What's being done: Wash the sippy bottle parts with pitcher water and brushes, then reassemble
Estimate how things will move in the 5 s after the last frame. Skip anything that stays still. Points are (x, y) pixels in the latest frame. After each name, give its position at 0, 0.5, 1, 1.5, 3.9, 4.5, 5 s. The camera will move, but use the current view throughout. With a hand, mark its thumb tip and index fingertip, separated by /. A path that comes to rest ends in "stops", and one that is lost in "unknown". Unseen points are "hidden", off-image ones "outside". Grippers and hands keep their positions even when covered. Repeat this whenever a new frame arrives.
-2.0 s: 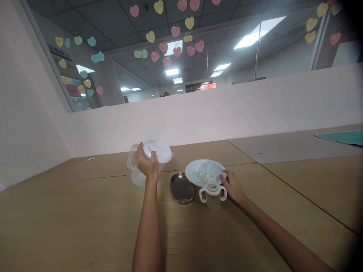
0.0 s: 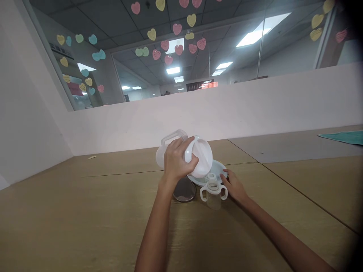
translucent lidded pitcher: (184, 156) (174, 162) (158, 161) (156, 168) (153, 170) stops
left hand: (192, 154)/(195, 139) (158, 145)/(152, 140) (145, 151)/(133, 150) (146, 155)/(130, 155) unknown

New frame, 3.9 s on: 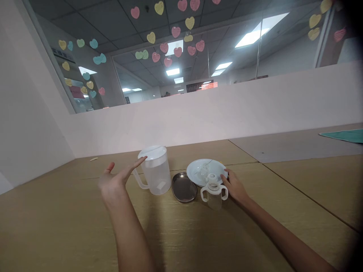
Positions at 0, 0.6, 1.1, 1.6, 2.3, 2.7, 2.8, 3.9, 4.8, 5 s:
yellow sponge brush with green handle: hidden hidden hidden hidden (234, 150) (212, 157) (213, 157) (208, 168) (207, 165) (207, 165)
clear straw with white weighted end: hidden hidden hidden (207, 168) (202, 162) (198, 160) (198, 159) (201, 155) (196, 152) (197, 153)
right hand: (223, 175)/(224, 170) (223, 174)/(225, 169) (223, 173)/(224, 169) (228, 171)/(226, 169) (236, 168)/(234, 163) (227, 173)/(224, 165) (228, 172)/(224, 165) (224, 179)/(220, 173) stops

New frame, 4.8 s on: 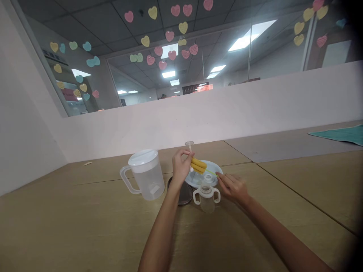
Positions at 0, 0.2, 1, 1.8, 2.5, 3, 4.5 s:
yellow sponge brush with green handle: (202, 167) (202, 167) (207, 161) (214, 155) (213, 155) (212, 156) (210, 170)
clear straw with white weighted end: (191, 155) (192, 156) (193, 157) (180, 186) (175, 188) (172, 192) (172, 192)
left hand: (193, 153)/(191, 155) (192, 153)/(192, 156) (192, 155)/(195, 157) (183, 183)/(182, 188) (175, 187)/(176, 188) (187, 173)/(183, 177) (200, 169)/(196, 162)
right hand: (220, 180)/(216, 174) (220, 179)/(216, 173) (225, 176)/(221, 170) (227, 172)/(225, 167) (226, 172)/(225, 167) (225, 172)/(224, 168) (227, 174)/(229, 177)

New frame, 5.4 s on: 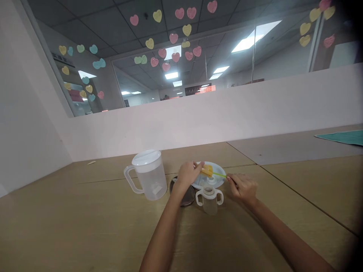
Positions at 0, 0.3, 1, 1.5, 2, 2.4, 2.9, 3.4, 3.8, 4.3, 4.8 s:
yellow sponge brush with green handle: (210, 172) (210, 172) (206, 171) (207, 169) (208, 168) (208, 168) (209, 167) (210, 166) (209, 168) (213, 163) (216, 170)
clear dome bottle cap: (200, 168) (200, 167) (190, 164) (181, 189) (181, 185) (182, 185) (182, 185) (182, 185) (182, 185) hidden hidden
clear silicone nipple: hidden hidden hidden (202, 182) (202, 182) (202, 182) (201, 180) (195, 167) (184, 174) (185, 196) (185, 197)
left hand: (203, 162)/(199, 167) (203, 165)/(199, 167) (191, 159)/(185, 155) (182, 189)/(185, 177) (184, 187)/(183, 184) (191, 177)/(193, 176) (202, 181)/(202, 181) (199, 170)/(190, 164) (184, 174)/(183, 172) (187, 192)/(186, 184) (186, 196)/(185, 191)
right hand: (229, 178)/(227, 177) (229, 179)/(227, 178) (228, 179)/(226, 178) (228, 178)/(227, 177) (228, 177)/(227, 177) (229, 177)/(227, 177) (229, 176)/(228, 176) (230, 175)/(229, 177) (230, 176)/(228, 176) (235, 173)/(231, 169) (235, 173)/(230, 169)

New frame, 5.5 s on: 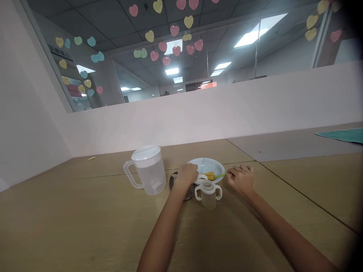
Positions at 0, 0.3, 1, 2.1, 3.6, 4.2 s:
yellow sponge brush with green handle: (213, 176) (213, 176) (212, 173) (212, 165) stops
white screw collar ring: (202, 178) (204, 178) (199, 169) (184, 186) stops
left hand: (197, 174)/(196, 173) (209, 178)/(204, 179) (200, 174)/(199, 165) (186, 192)/(185, 183) (208, 187)/(206, 179) (216, 200)/(214, 184)

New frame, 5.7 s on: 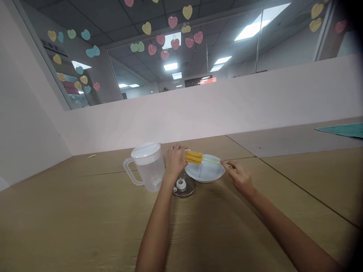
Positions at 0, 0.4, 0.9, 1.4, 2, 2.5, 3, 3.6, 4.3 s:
yellow sponge brush with green handle: (198, 158) (208, 163) (216, 152) (223, 161) (227, 168) (230, 175) (230, 175) (230, 175) hidden
clear sippy bottle with white handles: (178, 156) (193, 159) (183, 159) (203, 163) (210, 192) stops
clear straw with white weighted end: (175, 187) (175, 187) (175, 187) (175, 187) (175, 187) (176, 181) (176, 182) (181, 170) (193, 176)
thin wire straw brush: (201, 169) (201, 169) (201, 169) (201, 169) (201, 169) (201, 169) (201, 169) (193, 164) (187, 142)
left hand: (185, 159)/(188, 150) (197, 163)/(205, 157) (186, 161)/(195, 155) (208, 162)/(199, 141) (219, 196)/(208, 166) (175, 175)/(176, 176) (176, 178)/(174, 183) (183, 168)/(185, 168) (196, 177)/(199, 179)
right hand: (231, 168)/(221, 162) (227, 171)/(217, 165) (242, 165)/(237, 158) (239, 175)/(235, 174) (207, 162)/(203, 161) (198, 171)/(198, 175) (199, 176)/(202, 179) (202, 178)/(204, 180) (200, 167)/(197, 167)

